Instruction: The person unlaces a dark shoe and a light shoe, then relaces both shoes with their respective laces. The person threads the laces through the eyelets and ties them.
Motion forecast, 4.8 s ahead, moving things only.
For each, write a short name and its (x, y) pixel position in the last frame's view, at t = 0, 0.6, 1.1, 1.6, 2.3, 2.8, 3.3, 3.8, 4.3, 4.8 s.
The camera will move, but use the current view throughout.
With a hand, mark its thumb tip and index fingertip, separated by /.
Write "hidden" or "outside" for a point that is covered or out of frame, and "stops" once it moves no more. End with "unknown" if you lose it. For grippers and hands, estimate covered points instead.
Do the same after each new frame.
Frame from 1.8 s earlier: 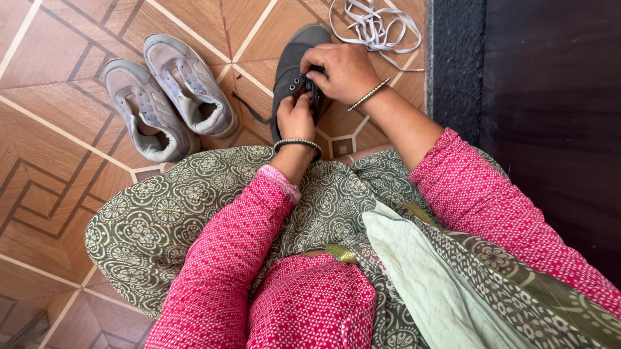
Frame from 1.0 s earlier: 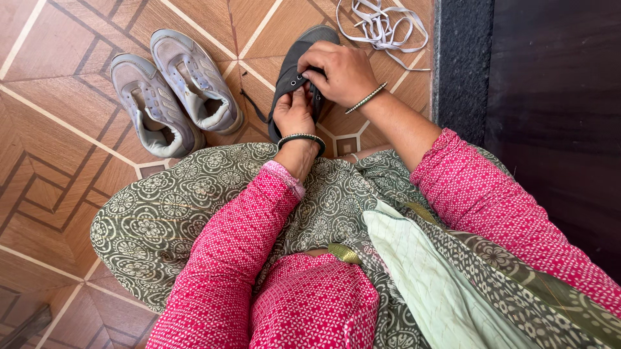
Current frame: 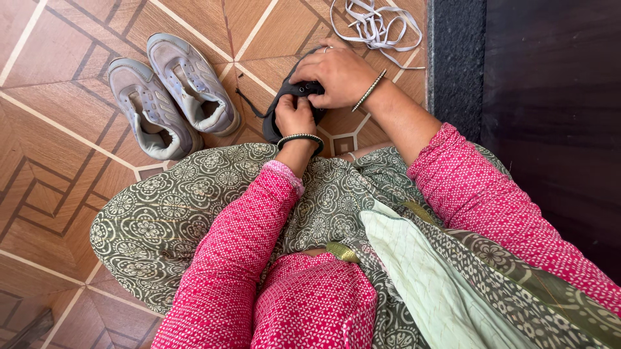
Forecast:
dark grey canvas shoe: (299, 90) (299, 88) (299, 89) (300, 88) (303, 90) (304, 93) (296, 92) (300, 86) (290, 82) (289, 80)
black shoelace: (301, 91) (299, 89) (300, 90) (301, 90) (303, 91) (304, 92) (303, 85) (305, 84) (280, 80) (271, 82)
left hand: (301, 95)/(301, 97) (302, 91)/(302, 93) (302, 88)/(305, 87) (302, 87)/(304, 92) (303, 90)/(308, 91) (304, 88)/(308, 87) (306, 93)/(302, 93) (269, 95)/(275, 95) (193, 44)/(194, 53) (177, 60)/(191, 81)
right hand: (311, 101)/(296, 82) (307, 91)/(309, 86) (308, 88)/(313, 84) (307, 87)/(313, 82) (313, 95)/(308, 83) (311, 88)/(308, 83) (309, 72)/(308, 67) (319, 83)/(317, 44) (312, 120)/(312, 62) (313, 116)/(311, 60)

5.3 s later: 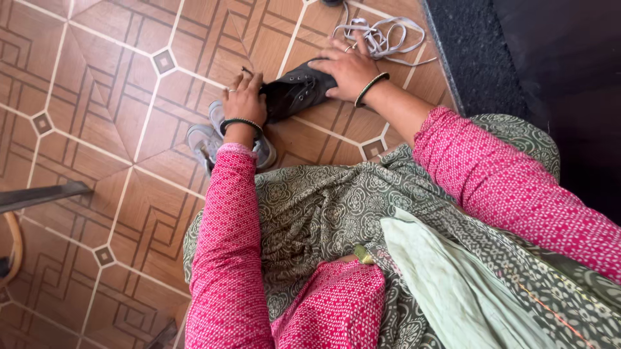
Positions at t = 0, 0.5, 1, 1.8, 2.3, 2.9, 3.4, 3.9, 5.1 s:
dark grey canvas shoe: (296, 90) (300, 86) (305, 78) (307, 81) (305, 81) (289, 91) (294, 85) (294, 85) (289, 90)
black shoelace: (283, 83) (288, 78) (298, 79) (298, 49) (300, 55) (287, 82) (263, 79) (298, 74) (282, 87)
left hand: (261, 91)/(260, 72) (259, 80)/(263, 62) (290, 106)/(284, 101) (304, 50)/(301, 42) (294, 94)/(292, 84) (272, 69)/(265, 71) (234, 70)/(230, 69) (230, 86)/(229, 74) (296, 89)/(294, 92)
right hand: (329, 96)/(311, 64) (324, 93)/(310, 67) (320, 84)/(312, 66) (301, 64)/(289, 48) (315, 43)/(291, 24) (309, 79)/(286, 44) (307, 96)/(293, 92) (332, 51)/(325, 37) (312, 70)/(307, 62)

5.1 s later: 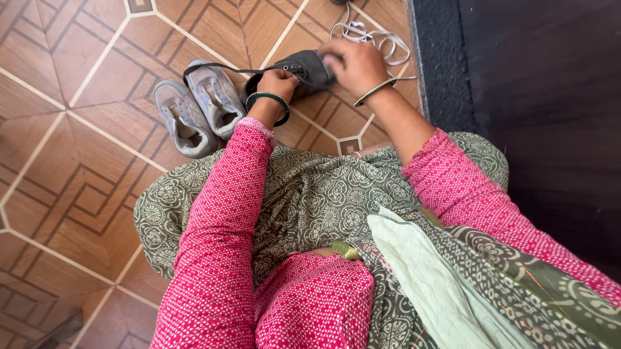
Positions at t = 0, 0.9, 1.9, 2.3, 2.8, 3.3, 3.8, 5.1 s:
black shoelace: (291, 70) (291, 75) (295, 74) (295, 75) (297, 75) (295, 79) (294, 78) (306, 81)
right hand: (326, 60)/(322, 51) (303, 77)/(303, 74) (301, 80)/(302, 74) (302, 82)/(303, 79) (303, 85)/(303, 80) (302, 85)/(303, 81) (306, 88)/(302, 83) (313, 85)/(320, 68)

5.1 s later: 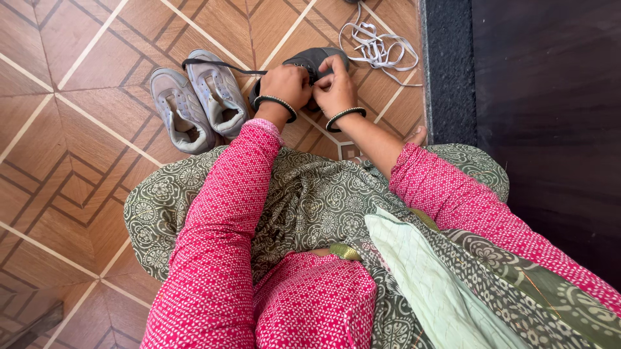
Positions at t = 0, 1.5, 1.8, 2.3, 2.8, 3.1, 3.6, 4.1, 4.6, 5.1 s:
dark grey canvas shoe: (303, 76) (296, 73) (305, 68) (306, 68) (335, 46) (336, 43) (329, 66) (319, 99) (297, 106) (294, 108)
black shoelace: (310, 81) (287, 64) (297, 61) (292, 62) (329, 62) (329, 62) (325, 61) (332, 75) (321, 99) (320, 98)
left hand: (306, 85)/(303, 86) (234, 50)/(236, 54) (258, 53)/(262, 61) (253, 65)/(255, 68) (291, 65)/(293, 54) (304, 56)/(295, 32) (306, 66)/(294, 71) (329, 60)/(336, 42) (296, 104)/(301, 89) (285, 99)/(294, 87)
right hand: (317, 86)/(324, 70) (318, 79)/(315, 49) (305, 90)/(317, 40) (307, 88)/(323, 31) (365, 62)/(365, 43) (329, 70)/(342, 44) (341, 89)/(342, 86) (346, 67)/(332, 50) (342, 72)/(336, 71) (350, 65)/(351, 58)

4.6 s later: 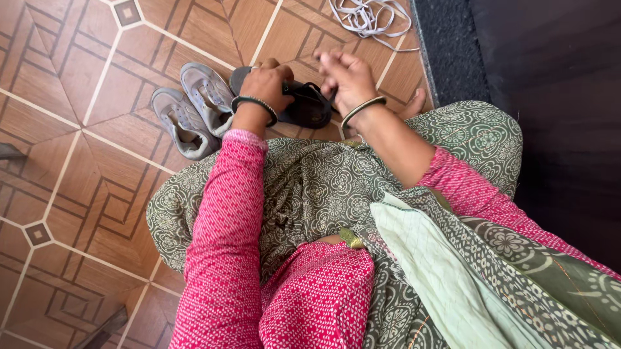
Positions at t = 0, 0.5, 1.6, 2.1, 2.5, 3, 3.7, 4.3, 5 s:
black shoelace: (309, 89) (307, 89) (309, 86) (308, 83) (305, 85) (303, 84) (309, 82) (290, 68) (266, 72)
left hand: (287, 98)/(289, 82) (276, 94)/(282, 80) (303, 89)/(300, 81) (297, 84)/(297, 79) (296, 80)/(299, 76) (295, 85)/(296, 78) (301, 85)/(299, 81) (260, 34)/(261, 39) (175, 5)/(176, 10)
right hand: (325, 57)/(319, 57) (331, 47)/(331, 39) (312, 91)/(313, 87) (305, 89)/(303, 88) (303, 87)/(304, 88) (314, 83)/(310, 87) (306, 85)/(324, 89) (307, 101)/(324, 73) (332, 73)/(323, 60)

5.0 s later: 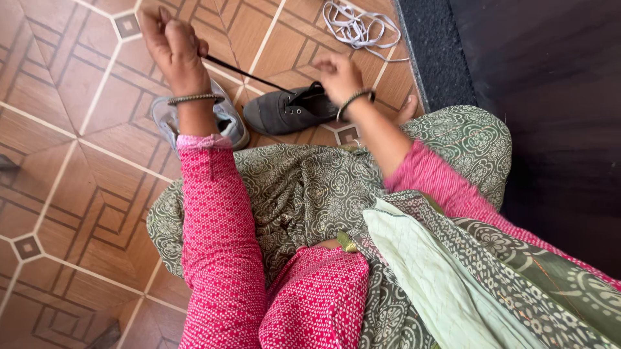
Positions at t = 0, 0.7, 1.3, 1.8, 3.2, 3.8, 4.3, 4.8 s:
dark grey canvas shoe: (291, 111) (291, 111) (284, 113) (281, 102) (291, 92) stops
black shoelace: (262, 81) (298, 88) (283, 98) (292, 94) (296, 91) (291, 93) stops
left hand: (172, 18)/(172, 22) (232, 92)/(224, 74) (288, 113)/(287, 105) (286, 107)/(277, 97) (279, 77)/(277, 97) (283, 99)/(284, 94) stops
right hand: (327, 80)/(319, 68) (323, 38)/(328, 57) (294, 86)/(304, 89) (301, 103)/(298, 91) (302, 98)/(302, 99) (295, 96)/(293, 97) stops

